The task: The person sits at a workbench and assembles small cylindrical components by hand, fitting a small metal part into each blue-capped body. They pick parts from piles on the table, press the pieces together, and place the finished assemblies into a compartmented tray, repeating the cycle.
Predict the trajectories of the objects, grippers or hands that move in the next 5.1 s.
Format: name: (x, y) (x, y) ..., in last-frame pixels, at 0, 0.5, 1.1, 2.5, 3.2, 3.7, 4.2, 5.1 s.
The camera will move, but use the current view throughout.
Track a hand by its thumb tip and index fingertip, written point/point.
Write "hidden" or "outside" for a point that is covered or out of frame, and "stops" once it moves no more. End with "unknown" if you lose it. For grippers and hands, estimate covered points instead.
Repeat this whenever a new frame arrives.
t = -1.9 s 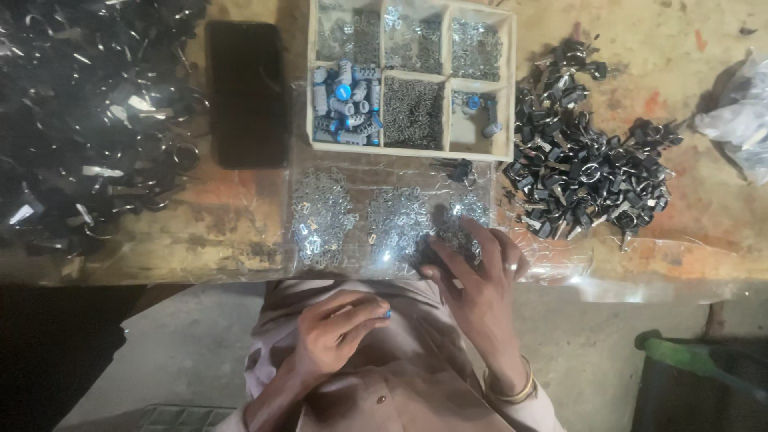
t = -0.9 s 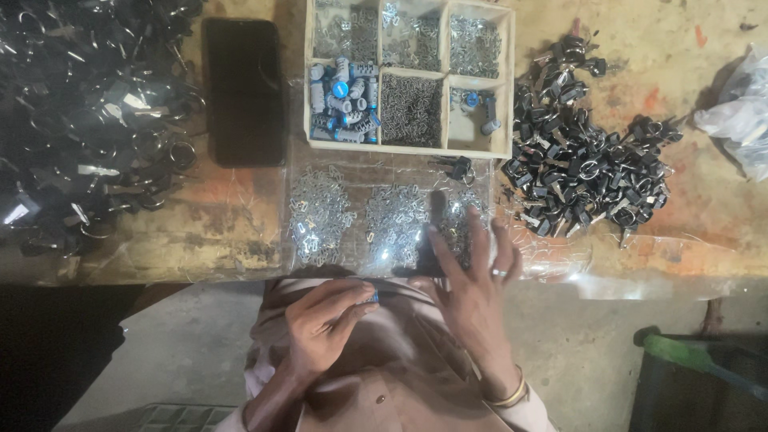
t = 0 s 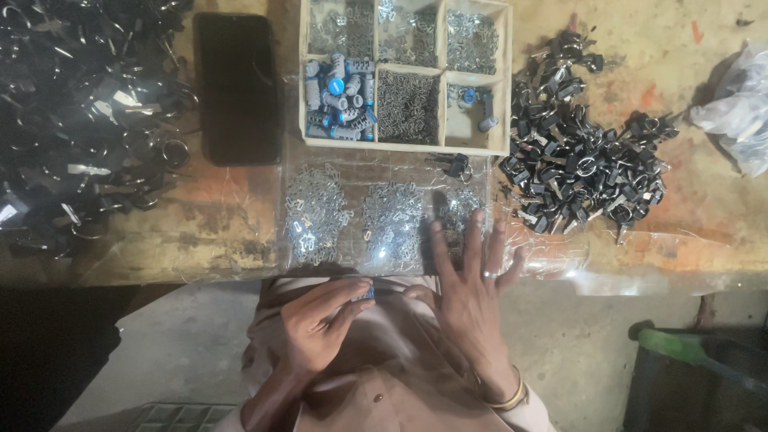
black-headed keys on a ring: (454, 166) (454, 166) (452, 161) (400, 287) hidden hidden hidden hidden
left hand: (364, 300)/(362, 283) (367, 300)/(363, 282) (357, 299)/(354, 288) (371, 289)/(340, 288) (367, 286)/(336, 283) (358, 291)/(343, 284) unknown
right hand: (404, 288)/(436, 226) (473, 241)/(483, 213) (457, 169)/(463, 151) (393, 295)/(390, 278) (399, 314)/(403, 303) (552, 167)/(552, 148) (524, 178)/(525, 150) (539, 189)/(543, 177)

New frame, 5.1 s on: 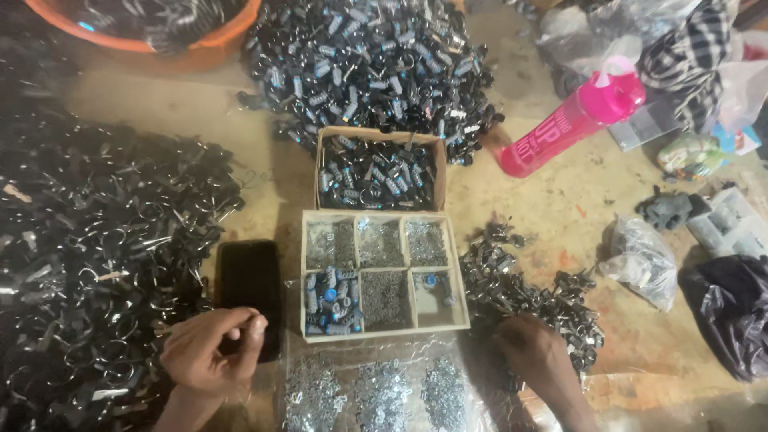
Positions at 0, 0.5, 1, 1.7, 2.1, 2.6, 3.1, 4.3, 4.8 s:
blue-capped grey lock cylinder: hidden hidden hidden (370, 280) (366, 299) (372, 304) (365, 304) (364, 309) (370, 304)
left hand: (257, 313)/(251, 311) (296, 319)/(293, 316) (428, 296)/(424, 285) (360, 283)/(363, 263) (356, 309)/(358, 287) (367, 313)/(367, 293) stops
right hand: (501, 339)/(502, 327) (508, 329)/(514, 326) (412, 353)/(415, 336) (380, 297)/(382, 287) (382, 292)/(383, 281) (393, 293)/(393, 287) (386, 298)/(377, 291) (387, 305)/(379, 294) (395, 289)/(398, 281)

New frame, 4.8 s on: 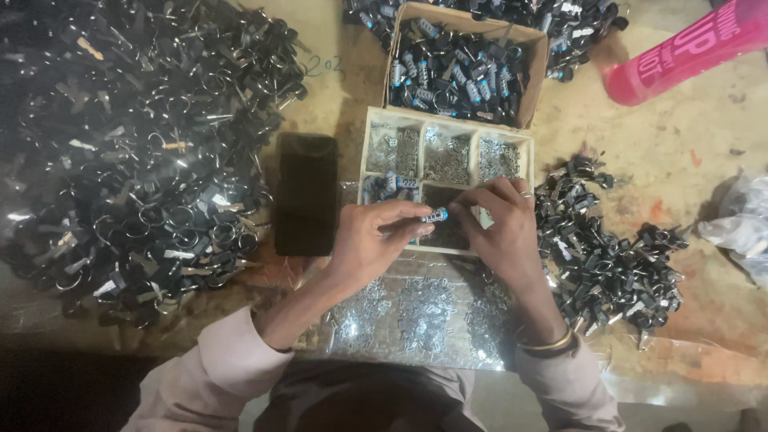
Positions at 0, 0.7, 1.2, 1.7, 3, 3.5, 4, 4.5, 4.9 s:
blue-capped grey lock cylinder: (434, 216) (425, 224) (424, 228) (424, 228) (427, 230) (437, 224) stops
right hand: (457, 211)/(462, 202) (444, 228)/(443, 215) (453, 247)/(445, 223) (455, 248)/(444, 225) (442, 231)/(435, 218) (461, 212)/(465, 208) (445, 231)/(443, 218) (455, 215)/(459, 210) (453, 226)/(445, 220)

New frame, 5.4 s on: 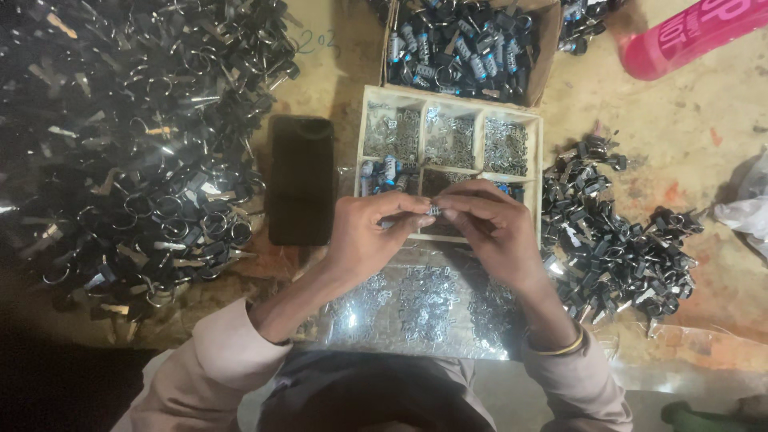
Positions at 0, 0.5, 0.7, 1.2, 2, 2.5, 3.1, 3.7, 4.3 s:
blue-capped grey lock cylinder: (433, 210) (441, 199) (438, 210) (338, 344) (351, 351) (390, 348) (399, 343) stops
left hand: (426, 218)/(427, 204) (428, 206)/(432, 194) (423, 223)/(422, 210) (331, 357)/(324, 343) (349, 363)/(339, 350) (382, 359)/(377, 342) (389, 360)/(386, 345) stops
right hand: (456, 214)/(443, 197) (499, 260)/(500, 251) (486, 288)/(495, 281) (374, 347)/(393, 295) (387, 363)/(387, 319) (430, 359)/(431, 350) (412, 357)/(420, 343) (450, 355)/(471, 320) (431, 359)/(432, 350)

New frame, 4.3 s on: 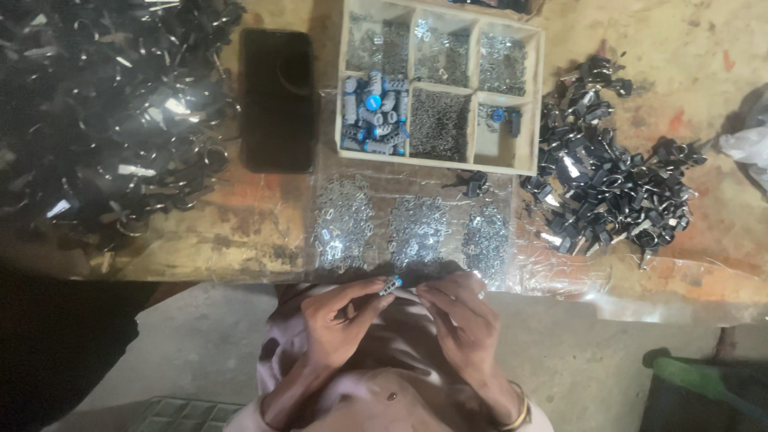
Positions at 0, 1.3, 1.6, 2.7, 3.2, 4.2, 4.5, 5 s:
blue-capped grey lock cylinder: (390, 286) (389, 288) (391, 283) (361, 275) (391, 276) (387, 281) (393, 279) (401, 287)
left hand: (385, 299)/(377, 283) (384, 301)/(377, 285) (384, 297)/(377, 282) (357, 292)/(349, 279) (384, 291)/(380, 275) (381, 295)/(376, 278) (388, 293)/(382, 277) (389, 302)/(391, 291)
right hand: (422, 299)/(424, 288) (446, 298)/(451, 282) (449, 296)/(451, 284) (392, 287)/(387, 259) (412, 292)/(415, 277) (418, 289)/(421, 279) (413, 289)/(413, 279) (412, 303)/(415, 291)

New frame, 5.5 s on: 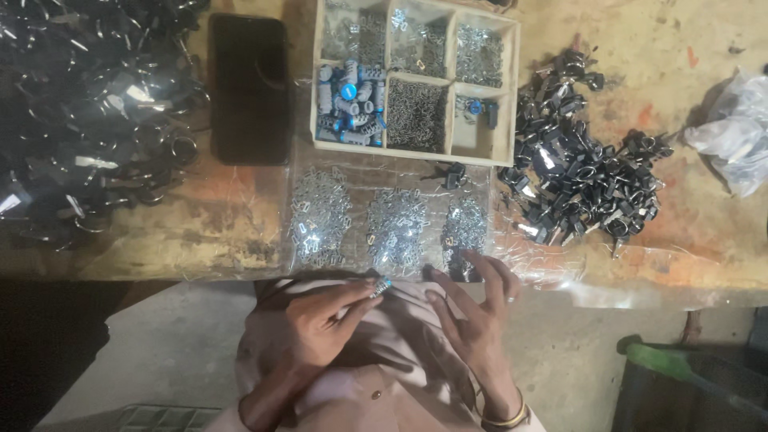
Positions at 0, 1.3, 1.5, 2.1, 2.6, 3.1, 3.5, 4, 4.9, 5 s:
left hand: (373, 299)/(367, 284) (364, 297)/(357, 280) (364, 297)/(357, 281) (370, 290)/(362, 275) (375, 289)/(367, 272) (365, 292)/(368, 278) (372, 309)/(370, 289) (366, 303)/(365, 285) (373, 309)/(353, 301) (373, 306)/(360, 295)
right hand: (435, 292)/(442, 272) (427, 291)/(428, 285) (433, 295)/(428, 285) (486, 164)/(497, 146) (431, 256)/(424, 246) (384, 295)/(395, 272) (394, 304)/(388, 279) (390, 307)/(378, 283) (393, 310)/(384, 286) (395, 306)/(386, 283)

